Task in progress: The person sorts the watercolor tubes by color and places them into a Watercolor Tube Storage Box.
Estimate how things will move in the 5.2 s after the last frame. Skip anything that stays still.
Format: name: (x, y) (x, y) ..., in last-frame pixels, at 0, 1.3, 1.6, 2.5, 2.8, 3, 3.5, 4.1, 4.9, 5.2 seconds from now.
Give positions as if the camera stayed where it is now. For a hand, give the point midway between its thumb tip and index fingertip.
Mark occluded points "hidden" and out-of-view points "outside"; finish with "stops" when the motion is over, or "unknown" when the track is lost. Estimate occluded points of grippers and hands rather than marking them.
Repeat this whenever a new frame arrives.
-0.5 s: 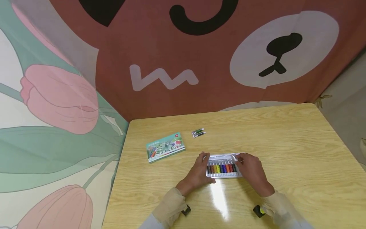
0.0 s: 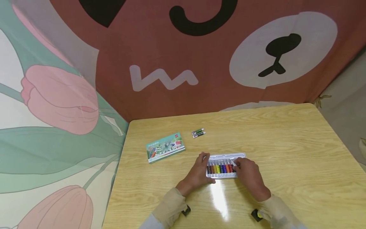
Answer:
right hand: (237, 166) (240, 170) (241, 171) (238, 164) (217, 145) (206, 139) (204, 137) (204, 139) (206, 140) (209, 140)

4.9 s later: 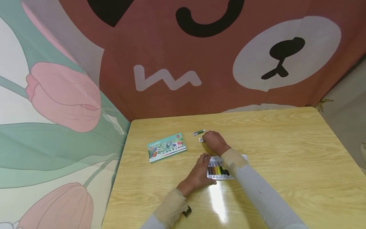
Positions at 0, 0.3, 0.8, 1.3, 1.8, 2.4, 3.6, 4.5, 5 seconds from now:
watercolor tube with dark label: (203, 140) (207, 138) (227, 144) (242, 165) (241, 168) (241, 169) hidden hidden hidden
right hand: (208, 141) (211, 140) (228, 147) (243, 169) (242, 171) (244, 171) (240, 163) (199, 133) (201, 135)

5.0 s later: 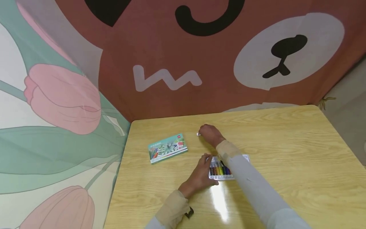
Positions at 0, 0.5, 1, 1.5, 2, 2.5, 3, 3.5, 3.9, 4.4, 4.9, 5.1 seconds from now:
green watercolor tube: (200, 134) (205, 132) (221, 141) (237, 159) (243, 166) (245, 168) (244, 168) (244, 169) (244, 169) hidden hidden hidden
right hand: (202, 135) (209, 133) (221, 144) (238, 161) (244, 168) (248, 168) (249, 169) (250, 169) (251, 171) (237, 168) stops

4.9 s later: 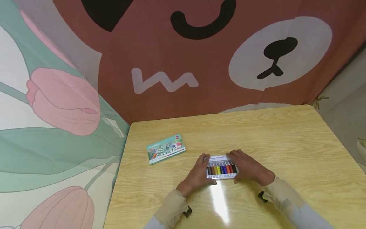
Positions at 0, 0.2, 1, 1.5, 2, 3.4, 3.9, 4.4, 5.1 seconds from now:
white plastic tray of paint tubes: (226, 167) (226, 167) (226, 167) (226, 167) (222, 162) (208, 158) (208, 158) (209, 158) (204, 157)
teal watercolor box sleeve: (166, 149) (166, 149) (166, 149) (172, 152) (181, 154) (186, 154) (188, 155) (189, 154) (194, 156)
left hand: (215, 168) (212, 163) (168, 147) (175, 152) (185, 155) (190, 155) (181, 154) (180, 153) (184, 154)
right hand: (232, 168) (232, 168) (233, 168) (233, 167) (229, 164) (215, 160) (216, 160) (222, 160) (214, 159)

